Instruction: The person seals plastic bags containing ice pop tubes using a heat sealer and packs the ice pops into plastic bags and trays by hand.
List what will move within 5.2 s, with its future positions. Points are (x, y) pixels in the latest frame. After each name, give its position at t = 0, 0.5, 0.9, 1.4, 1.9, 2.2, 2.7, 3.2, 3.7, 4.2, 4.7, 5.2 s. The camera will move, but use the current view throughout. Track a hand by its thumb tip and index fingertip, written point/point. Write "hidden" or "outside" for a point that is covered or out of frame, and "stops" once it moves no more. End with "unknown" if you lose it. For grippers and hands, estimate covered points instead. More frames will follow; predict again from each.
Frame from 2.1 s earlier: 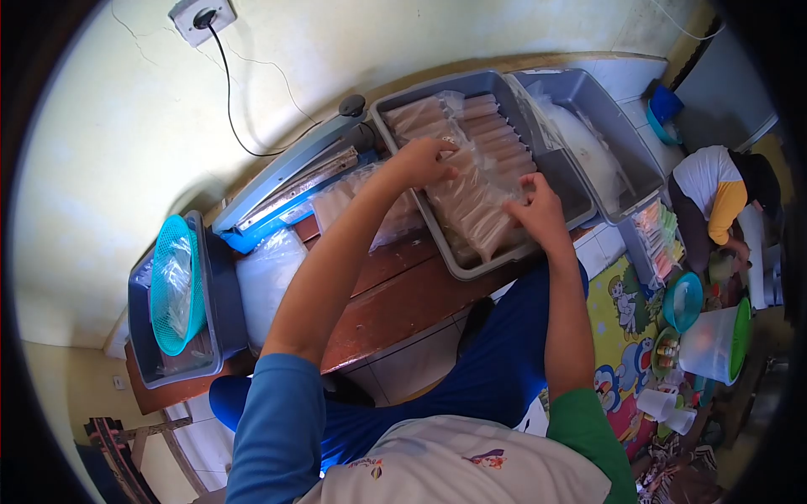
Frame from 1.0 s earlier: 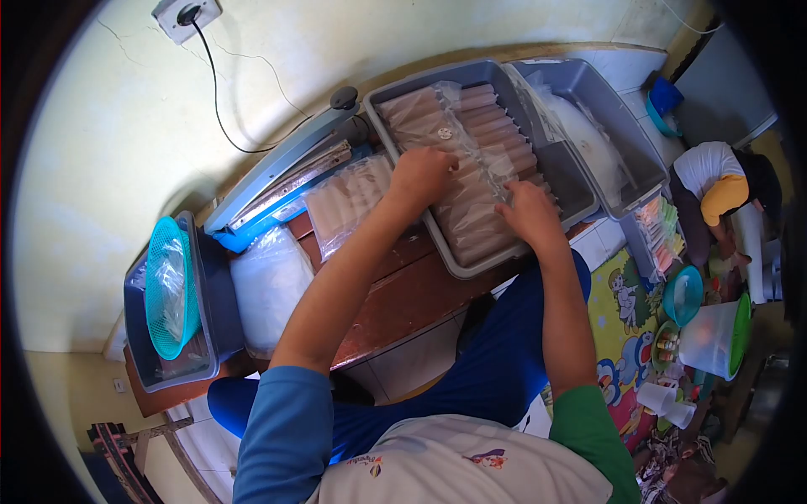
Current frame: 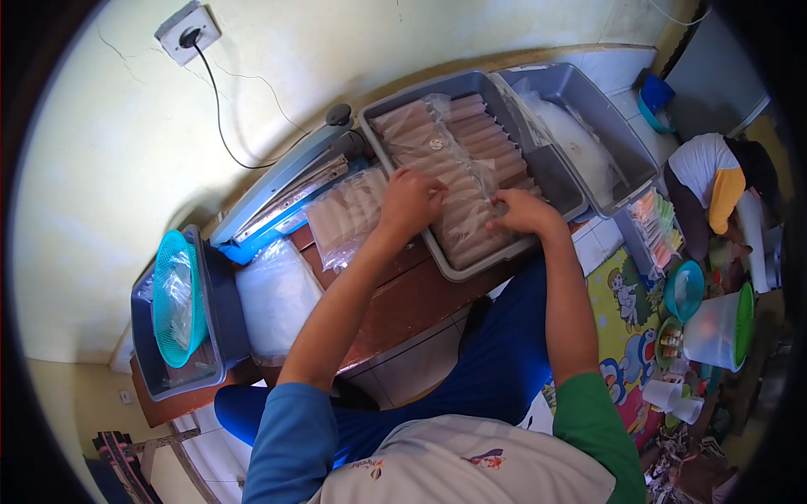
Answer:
clear plastic bag: hidden hidden hidden (278, 307) (282, 305) (279, 306) (293, 292) (297, 271) (295, 279) (307, 298) (313, 295) (313, 284)
left hand: (440, 194)/(439, 191) (355, 258)/(352, 240) (308, 316)/(303, 302) (306, 342)/(296, 316) (297, 325)/(296, 322) (288, 319)/(285, 317) (301, 326)/(293, 313) (312, 332)/(293, 311) (292, 326)/(291, 325) (300, 346)/(300, 343) (306, 344)/(303, 337) (309, 329)/(302, 317)
right hand: (491, 229)/(496, 204) (416, 234)/(416, 216) (382, 258)/(378, 253) (323, 324)/(318, 321) (326, 327)/(324, 324) (312, 321)/(313, 312) (308, 292)/(308, 293) (293, 263)/(288, 263) (311, 269)/(309, 255) (331, 309)/(317, 290) (338, 311)/(336, 286) (340, 308)/(337, 286)

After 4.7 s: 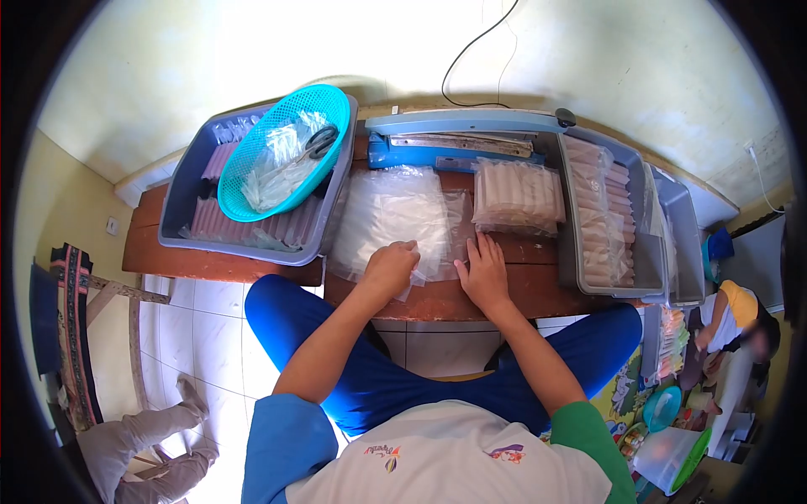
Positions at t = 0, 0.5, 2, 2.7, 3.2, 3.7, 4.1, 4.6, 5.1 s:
brown ice pop tube: hidden hidden (622, 238) (646, 229) (573, 230) (503, 253) (502, 253) (499, 265) (495, 263)
left hand: (408, 276)/(410, 268) (447, 264)/(442, 249) (614, 238)/(616, 233) (640, 237)/(641, 221) (556, 245)/(552, 229) (433, 280)/(438, 258) (431, 280)/(431, 270) (440, 278)/(439, 268) (439, 264)/(437, 259)
right hand: (458, 263)/(470, 241) (483, 261)/(492, 241) (628, 247)/(623, 235) (650, 238)/(650, 226) (571, 241)/(579, 219) (515, 252)/(521, 235) (517, 253)/(521, 241) (513, 257)/(517, 245) (505, 264)/(509, 252)

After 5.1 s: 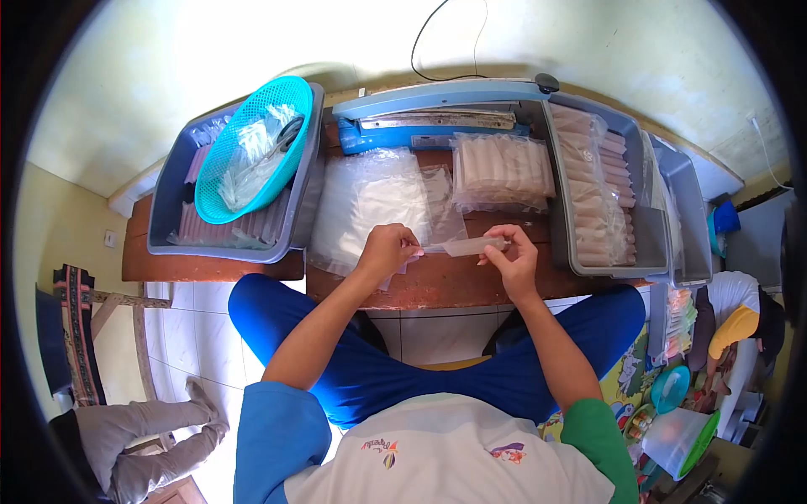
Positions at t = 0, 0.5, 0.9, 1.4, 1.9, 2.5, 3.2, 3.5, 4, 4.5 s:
brown ice pop tube: (475, 246) (472, 247) (459, 259) (452, 260) (435, 259) (409, 235) (387, 213) (386, 203) (381, 206) (391, 211)
left hand: (418, 250)/(416, 244) (417, 247)/(415, 241) (425, 252)/(420, 248) (426, 239)/(425, 236) (419, 226)/(417, 221) (427, 241)/(427, 235) (426, 239)/(425, 235) (427, 241)/(425, 236) (429, 245)/(435, 231) (425, 254)/(439, 239)
right hand: (487, 246)/(491, 233) (486, 253)/(493, 242) (476, 269)/(482, 263) (468, 277)/(470, 273) (445, 286)/(448, 285) (411, 271)/(411, 257) (402, 248)/(407, 241) (395, 244)/(389, 221) (414, 247)/(414, 214) (434, 251)/(443, 220)

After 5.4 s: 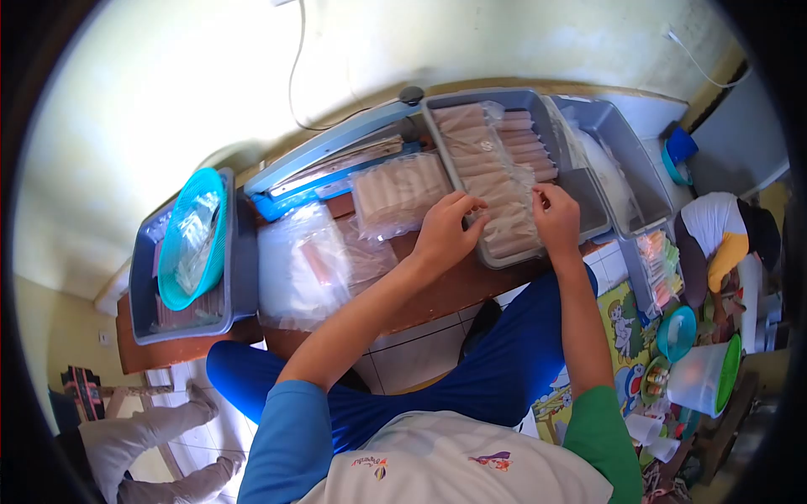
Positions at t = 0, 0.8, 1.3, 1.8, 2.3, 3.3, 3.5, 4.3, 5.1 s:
brown ice pop tube: hidden (532, 179) (534, 184) (534, 172) (409, 242) (384, 323) (372, 308) (339, 265) (331, 256)
left hand: (485, 219)/(483, 206) (526, 197)/(527, 188) (526, 198)/(523, 190) (529, 172)/(526, 156) (394, 232)/(393, 215) (341, 292)/(336, 289) stops
right hand: (536, 193)/(536, 189) (550, 184)/(543, 169) (556, 181)/(550, 179) (541, 178)/(549, 168) (406, 264)/(409, 238) (385, 349)/(380, 333) (367, 336)/(363, 321) (343, 295)/(340, 285) (340, 289)/(342, 287)

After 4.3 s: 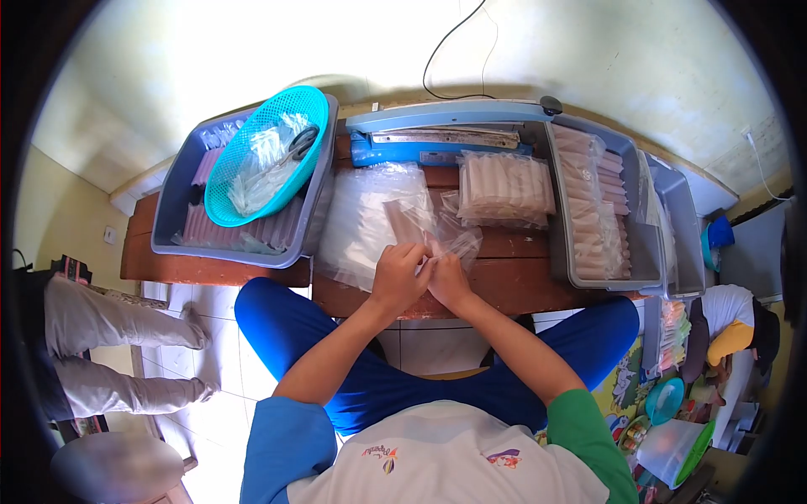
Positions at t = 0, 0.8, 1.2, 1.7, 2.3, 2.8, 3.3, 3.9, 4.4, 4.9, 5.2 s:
brown ice pop tube: hidden hidden hidden hidden (616, 204) (614, 210) (610, 209) (614, 211) (627, 192) (564, 218) (498, 236)
left hand: (431, 261)/(428, 256) (433, 261)/(429, 257) (445, 266)/(439, 261) (542, 239)/(538, 234) (611, 215)/(615, 205) (606, 220)/(611, 207) (603, 223)/(598, 215) (606, 212)/(607, 200) (617, 194)/(622, 182) (551, 201)/(556, 189) (487, 219)/(483, 200)
right hand: (422, 266)/(421, 255) (419, 259)/(421, 257) (445, 275)/(443, 266) (591, 233)/(592, 234) (627, 213)/(628, 212) (618, 221)/(617, 209) (616, 219)/(617, 208) (622, 216)/(623, 212) (626, 193)/(635, 189) (564, 232)/(579, 223) (500, 260)/(513, 245)

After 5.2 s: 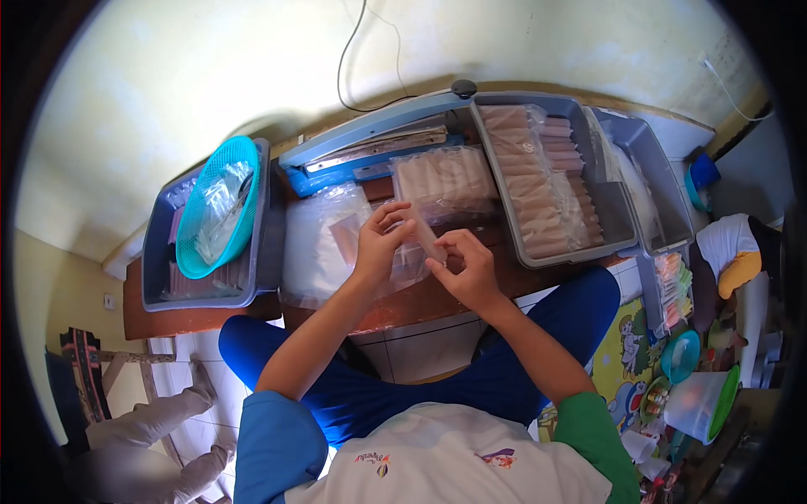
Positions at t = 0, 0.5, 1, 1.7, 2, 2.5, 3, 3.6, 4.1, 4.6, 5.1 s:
brown ice pop tube: (426, 237) (402, 259) (422, 292) (398, 286) (383, 267) (374, 237) (371, 233) stops
left hand: (411, 222)/(407, 204) (380, 269)/(364, 239) (378, 274)/(373, 259) (374, 265)/(366, 266) (375, 269)/(369, 267) (375, 268)/(370, 267) (379, 269)/(373, 271) (397, 264)/(389, 264) (518, 204)/(514, 198) (557, 152)/(558, 145) (555, 184)/(552, 174)
right hand: (431, 260)/(441, 242) (413, 281)/(410, 269) (434, 309)/(426, 302) (399, 309)/(390, 295) (379, 281)/(375, 271) (374, 260)/(374, 236) (380, 258)/(373, 236) (416, 269)/(421, 270) (565, 184)/(569, 187) (584, 167)/(584, 163) (578, 177)/(575, 164)

